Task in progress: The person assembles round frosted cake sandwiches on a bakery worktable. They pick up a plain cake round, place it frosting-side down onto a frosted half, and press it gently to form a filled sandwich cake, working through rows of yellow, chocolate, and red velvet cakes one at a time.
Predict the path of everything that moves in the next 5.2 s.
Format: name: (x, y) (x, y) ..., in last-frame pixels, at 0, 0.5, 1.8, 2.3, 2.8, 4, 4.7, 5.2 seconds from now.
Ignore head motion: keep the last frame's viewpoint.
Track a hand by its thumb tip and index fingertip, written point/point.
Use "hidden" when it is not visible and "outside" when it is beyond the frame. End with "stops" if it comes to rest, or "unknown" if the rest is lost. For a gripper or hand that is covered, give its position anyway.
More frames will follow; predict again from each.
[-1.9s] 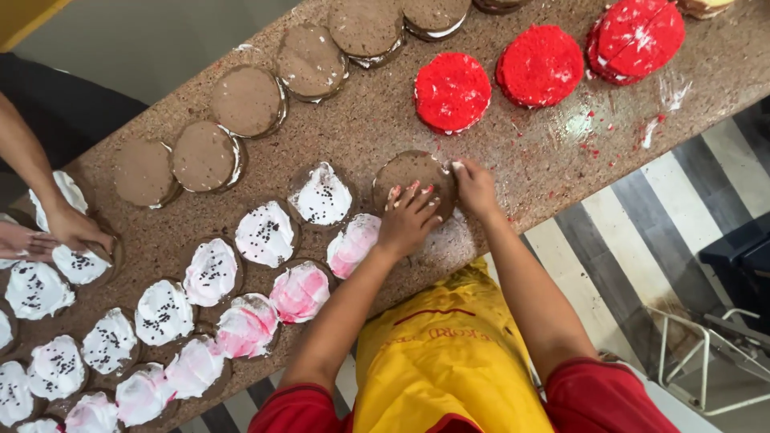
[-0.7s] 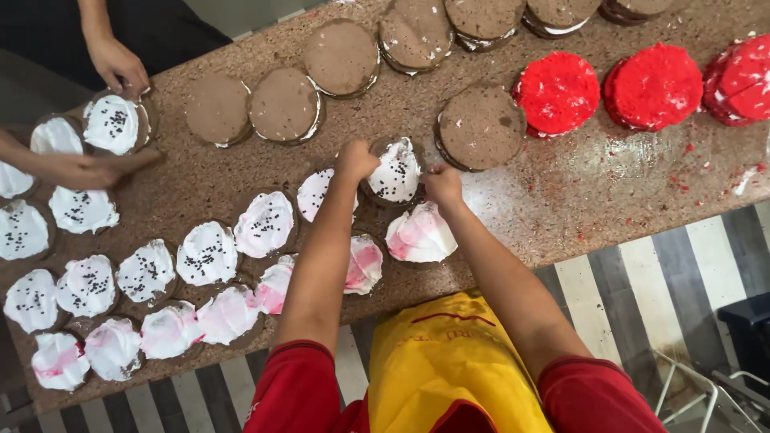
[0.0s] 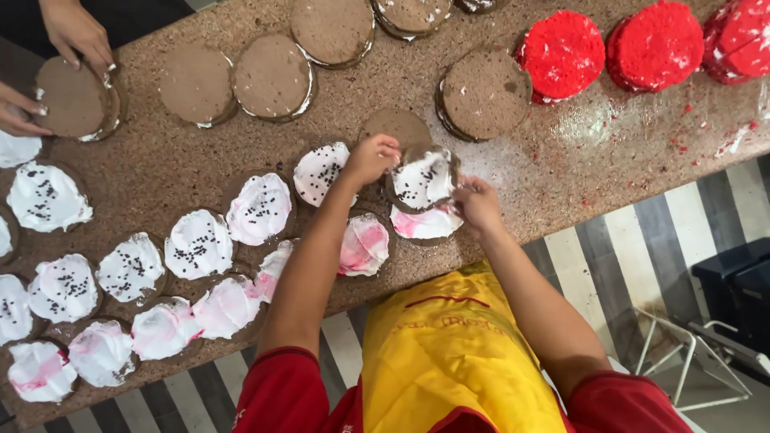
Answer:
frosted cake layer with chocolate chips: (422, 179) (421, 193) (434, 208) (433, 209) (431, 200) (444, 196) hidden hidden
plain chocolate cake round: (396, 130) (396, 130) (396, 130) (396, 130) (396, 130) (427, 166) (423, 198) (458, 152)
left hand: (395, 160)/(395, 146) (421, 161)/(422, 148) (416, 189)/(407, 163) (404, 186)/(403, 167) (405, 188)/(401, 170) (425, 179)/(435, 174) (448, 209)/(448, 183) (442, 155)/(421, 163)
right hand: (452, 192)/(454, 182) (440, 205)/(450, 196) (427, 177)/(421, 168) (430, 177)/(425, 168) (444, 173)/(438, 158) (456, 213)/(455, 208) (449, 165)/(446, 158) (473, 127)/(469, 120)

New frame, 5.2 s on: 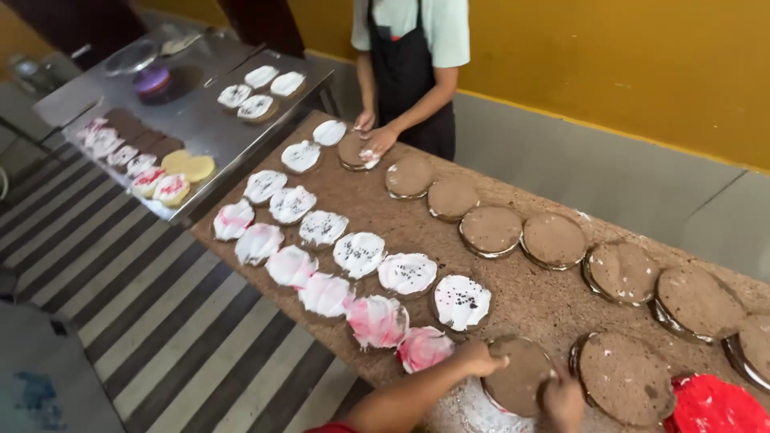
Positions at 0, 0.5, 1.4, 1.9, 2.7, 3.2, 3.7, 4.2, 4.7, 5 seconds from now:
plain chocolate cake round: (520, 375) (514, 356) (609, 325) stops
frosted cake layer with chocolate chips: (462, 302) (462, 302) (462, 302) (484, 344) (498, 345) (497, 391) (495, 397) (494, 405) (486, 406) (486, 406)
plain chocolate cake round: hidden hidden hidden hidden hidden (513, 322) (513, 322) (513, 322) (512, 329) (534, 335)
left hand: (505, 363)/(484, 358) (504, 377)/(522, 376) (451, 292)/(454, 279) (462, 328)/(461, 322) (476, 339)/(483, 323) (470, 375)/(475, 356) (471, 372)/(474, 359) (469, 369)/(471, 357) (514, 319)/(513, 290) (522, 337)/(526, 326)
right hand: (547, 374)/(548, 367) (539, 396)/(542, 390) (522, 391)/(523, 391) (543, 416)/(542, 406) (510, 379)/(517, 372) (518, 432)/(533, 428) (521, 367)/(523, 355) (509, 370)/(509, 365) (533, 428)/(535, 424) outside

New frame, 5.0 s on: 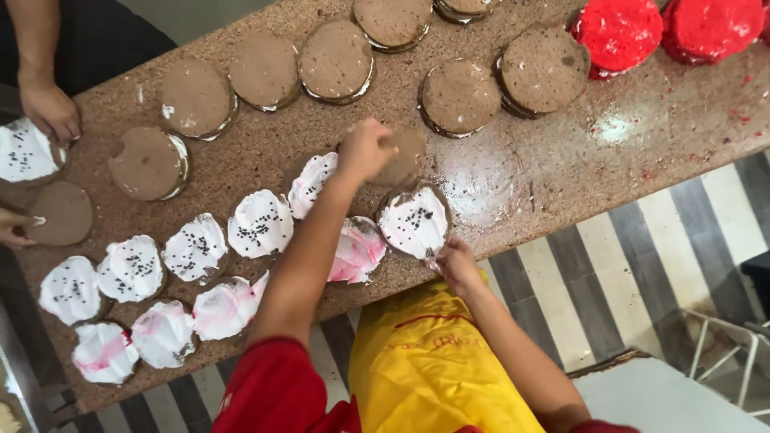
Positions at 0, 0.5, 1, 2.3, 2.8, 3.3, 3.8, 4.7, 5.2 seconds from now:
plain chocolate cake round: (398, 156) (399, 214) (393, 216) (393, 76) stops
frosted cake layer with chocolate chips: (313, 184) (313, 184) (313, 184) (328, 216) (363, 246) (358, 255) stops
plain chocolate cake round: hidden hidden hidden hidden (314, 185) (314, 185) (335, 185) (334, 192) (340, 163)
left hand: (394, 156)/(390, 143) (417, 243)/(423, 226) (427, 227)/(428, 194) (316, 203)/(311, 188) (358, 218)/(361, 206) (334, 189)/(330, 173) (332, 178)/(317, 156) (352, 188)/(341, 171) (372, 185)/(367, 168)
right hand: (438, 251)/(440, 240) (434, 240)/(433, 227) (442, 244)/(441, 232) (358, 215)/(364, 199) (400, 254)/(411, 239) (409, 237)/(411, 228) (397, 160)/(399, 156) (394, 53)/(394, 44) (477, 191)/(475, 189)

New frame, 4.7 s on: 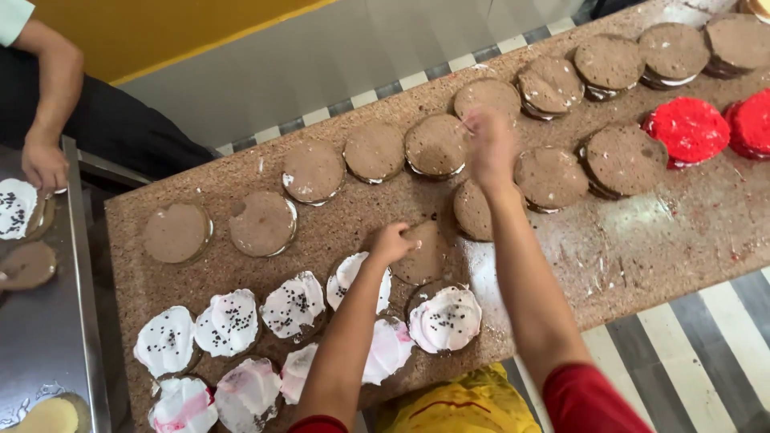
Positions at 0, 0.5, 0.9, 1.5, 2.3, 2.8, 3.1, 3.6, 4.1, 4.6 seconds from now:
plain chocolate cake round: (420, 251) (468, 228) (467, 259) (472, 254) (475, 234) (494, 244) stops
frosted cake layer with chocolate chips: (355, 281) (355, 281) (355, 281) (355, 281) (355, 281) (403, 230) (388, 234) (391, 260) (430, 285) (442, 285)
left hand: (420, 248)/(407, 231) (455, 246)/(448, 230) (437, 246)/(425, 232) (470, 277)/(473, 253) (459, 261)/(472, 249) (391, 201)/(376, 183) (379, 228)/(364, 215) (377, 246)/(375, 232) (405, 262)/(407, 251) (413, 267)/(416, 257)
right hand: (490, 133)/(491, 126) (547, 252)/(544, 250) (518, 279)/(517, 276) (482, 243)/(479, 238) (492, 232)/(491, 229) (483, 270)/(486, 263) (466, 268)/(457, 266) (418, 255)/(416, 252) (464, 280)/(466, 265) (475, 281)/(478, 273)

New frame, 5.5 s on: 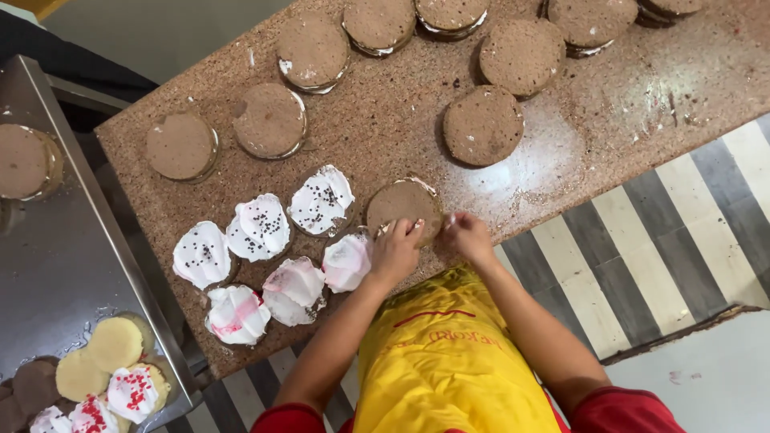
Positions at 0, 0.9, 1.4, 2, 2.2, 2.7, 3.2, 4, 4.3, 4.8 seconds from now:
plain chocolate cake round: (403, 212) (416, 210) (420, 184) (428, 114) stops
frosted cake layer with chocolate chips: (321, 200) (321, 200) (321, 200) (321, 200) (351, 191) (349, 205) (361, 210) (408, 224) (408, 224) hidden
plain chocolate cake round: hidden hidden hidden hidden hidden hidden (346, 170) (346, 170) (363, 169) (384, 213)
left hand: (414, 247)/(424, 225) (406, 184)/(387, 171) (434, 214)/(453, 203) (320, 143)/(314, 131) (343, 178)/(328, 164) (339, 196)/(336, 185) (350, 198)/(349, 185) (370, 185)/(357, 167) (370, 162)/(357, 144) (411, 236)/(415, 212)
right hand: (448, 222)/(446, 219) (448, 225)/(442, 222) (450, 165)/(450, 160) (431, 233)/(434, 227) (436, 245)/(436, 236) (391, 204)/(391, 198) (396, 213)/(398, 201) (449, 251)/(448, 246) (428, 253)/(429, 246) (434, 238)/(433, 231)

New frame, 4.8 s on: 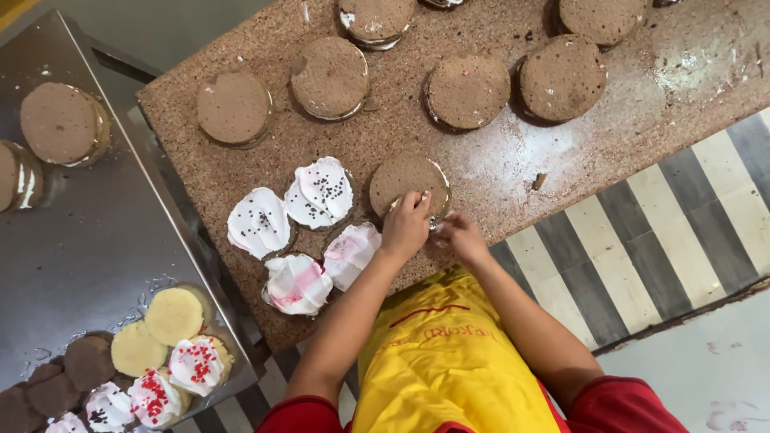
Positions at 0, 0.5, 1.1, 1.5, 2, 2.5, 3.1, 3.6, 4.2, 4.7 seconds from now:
plain chocolate cake round: (408, 188) (405, 190) (419, 165) (416, 150) (416, 142) (432, 95) stops
frosted cake layer with chocolate chips: (319, 192) (319, 192) (319, 192) (319, 192) (319, 192) (334, 177) (330, 192) (378, 222) (406, 214) (399, 212)
left hand: (426, 220)/(430, 196) (432, 214)/(436, 195) (398, 178)/(384, 168) (396, 180)/(396, 165) (396, 169)/(419, 159) (333, 151)/(315, 134) (322, 169)/(327, 156) (357, 198)/(361, 186) (371, 193)/(373, 181) (365, 168)/(361, 158)
right hand: (446, 224)/(446, 218) (428, 164)/(431, 164) (458, 160)/(457, 152) (457, 145)/(457, 138) (417, 190)/(411, 183) (432, 211)/(433, 205) (372, 182)/(374, 174) (418, 217)/(417, 200) (448, 220)/(451, 216) (422, 244)/(422, 238)

